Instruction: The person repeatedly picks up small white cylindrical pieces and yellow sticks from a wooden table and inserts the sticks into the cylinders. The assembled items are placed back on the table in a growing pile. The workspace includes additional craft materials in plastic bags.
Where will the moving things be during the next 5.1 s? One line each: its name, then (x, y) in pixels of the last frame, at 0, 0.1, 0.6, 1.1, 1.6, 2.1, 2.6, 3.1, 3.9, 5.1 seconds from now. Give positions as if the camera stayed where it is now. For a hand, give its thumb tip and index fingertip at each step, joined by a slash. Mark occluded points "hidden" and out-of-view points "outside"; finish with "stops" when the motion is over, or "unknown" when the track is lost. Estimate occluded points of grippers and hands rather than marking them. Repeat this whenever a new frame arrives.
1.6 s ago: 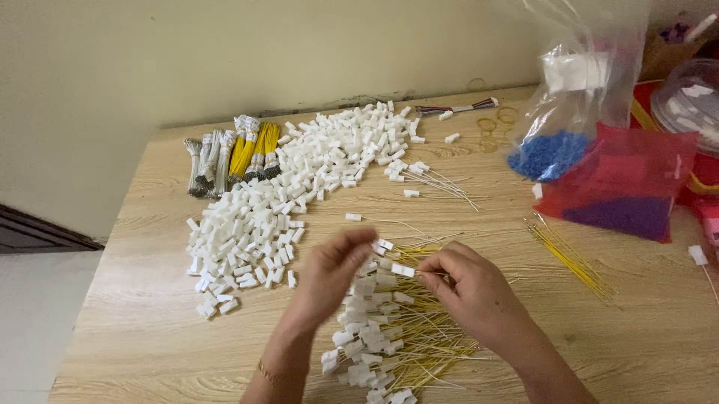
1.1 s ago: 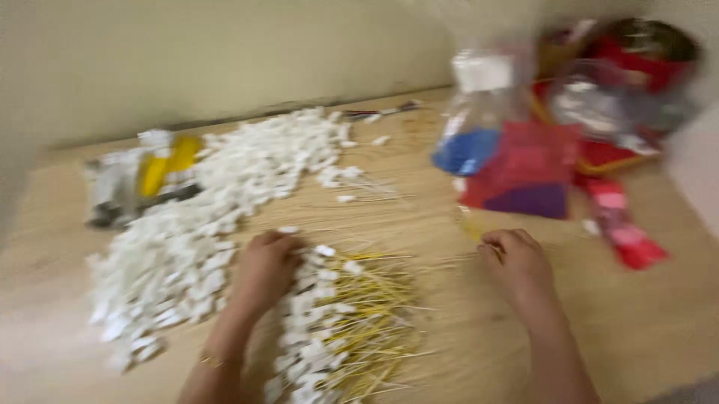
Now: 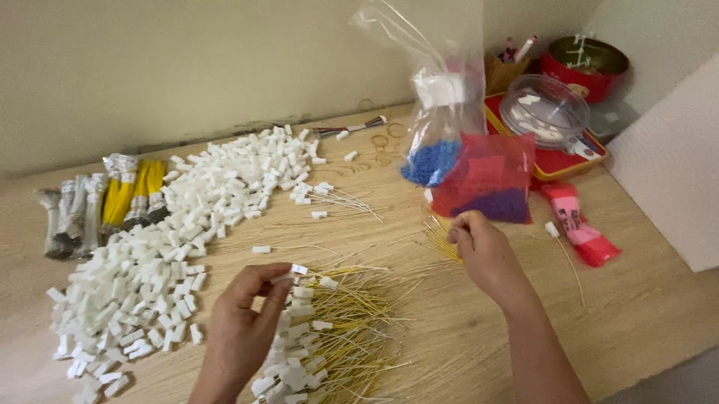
white connector with wire lead: (261, 249) (261, 249) (261, 249) (261, 249) (261, 249) (261, 249) (261, 249) (272, 257) (292, 271) (315, 291)
thin yellow wire: (443, 238) (432, 230) (359, 274) (353, 279) (340, 284) (334, 291) (327, 291) hidden hidden hidden
thin yellow wire: hidden hidden hidden hidden hidden hidden hidden hidden (316, 277) (327, 288)
left hand: (289, 283)/(288, 271) (299, 285)/(297, 272) (331, 286)/(329, 277) (329, 290)/(331, 286) (310, 285)/(321, 277) (311, 288)/(319, 282) (312, 289)/(319, 284) (255, 256)/(251, 239) (282, 268)/(295, 264) (300, 280)/(318, 283)
right hand: (457, 230)/(457, 226) (444, 234)/(439, 225) (374, 281)/(374, 270) (349, 289)/(350, 283) (345, 289)/(344, 280) (340, 296)/(335, 289) (333, 297)/(336, 292) (332, 295)/(331, 289) (331, 288)/(327, 277) (326, 296)/(335, 291)

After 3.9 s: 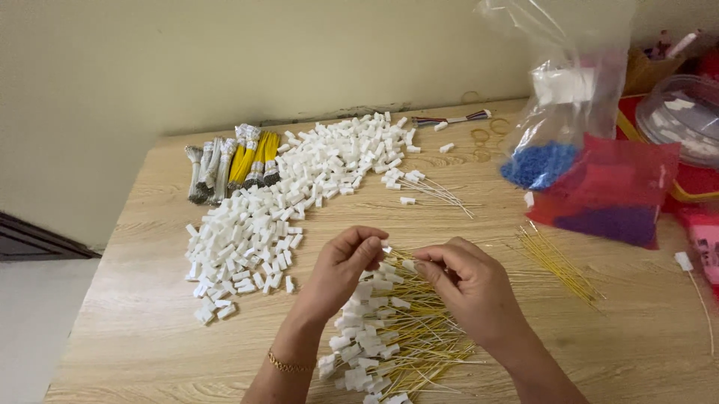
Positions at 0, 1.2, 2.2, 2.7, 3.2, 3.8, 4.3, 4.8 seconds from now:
white connector with wire lead: (383, 245) (402, 268) (406, 270) (411, 266) (411, 266) (411, 266) hidden hidden
white connector with wire lead: (407, 201) (407, 201) (407, 201) (407, 201) (405, 204) (392, 218) (403, 261) (410, 268)
thin yellow wire: (407, 255) (416, 268) (419, 268) (447, 281) hidden hidden hidden hidden
thin yellow wire: hidden hidden hidden hidden hidden (485, 229) (421, 265) (423, 267)
left hand: (375, 240)/(387, 239) (391, 255)/(405, 262) (394, 261)/(405, 264) (399, 261)/(398, 253) (408, 216)/(399, 202) (402, 220)/(398, 217) (391, 258)/(402, 253) (397, 265)/(407, 257)
right hand: (420, 269)/(418, 258) (415, 275)/(424, 273) (421, 273)/(427, 270) (493, 256)/(502, 245) (521, 255)/(532, 250) (489, 237)/(492, 225) (428, 269)/(427, 258) (430, 274)/(432, 266)

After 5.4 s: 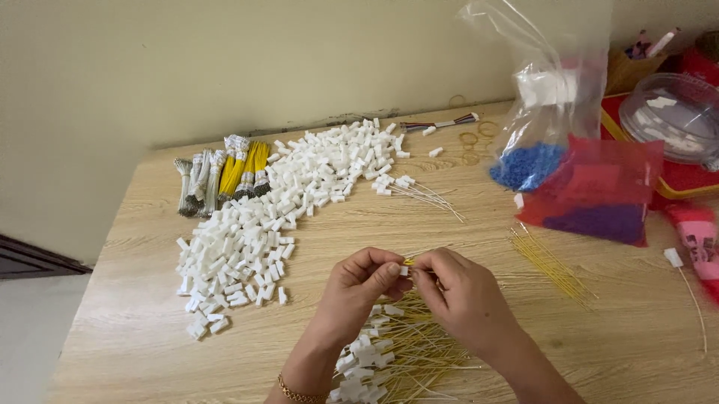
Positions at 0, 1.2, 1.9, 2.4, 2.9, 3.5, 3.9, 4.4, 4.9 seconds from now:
bunch of white wired connectors: (407, 189) (431, 205) (432, 209) (411, 218) stops
white connector with wire lead: hidden hidden hidden (415, 205) (408, 248) (403, 257) (406, 264) (402, 272) (409, 269)
thin yellow wire: hidden hidden (538, 236) (533, 209) (442, 252) (428, 258) (422, 264) (416, 269) hidden
left hand: (392, 266)/(401, 263) (427, 201)/(427, 188) (418, 207)/(422, 197) (420, 205)/(422, 197) (411, 250)/(412, 236) (401, 258)/(403, 244) (405, 267)/(407, 252) (396, 273)/(396, 262) (387, 275)/(385, 260)
right hand: (417, 278)/(422, 271) (453, 226)/(447, 213) (548, 237)/(559, 237) (541, 222)/(549, 218) (447, 258)/(446, 250) (435, 267)/(437, 258) (428, 272)/(425, 260) (422, 276)/(428, 270) (497, 268)/(500, 266)

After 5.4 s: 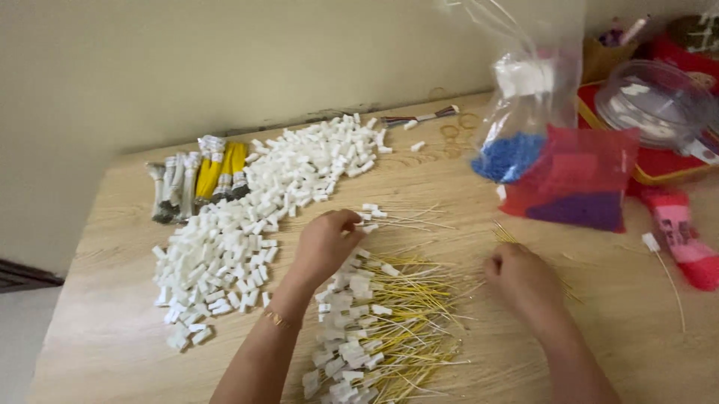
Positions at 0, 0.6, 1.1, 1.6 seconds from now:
white connector with wire lead: hidden hidden (365, 223) (379, 261)
thin yellow wire: hidden (443, 241) (423, 246) (399, 262)
left hand: (361, 232)/(359, 221) (379, 219)/(379, 214) (375, 227)/(372, 218) (379, 266)/(380, 251)
right hand: (489, 267)/(496, 266) (453, 247)/(454, 239) (428, 252)/(428, 247) (406, 270)/(410, 261)

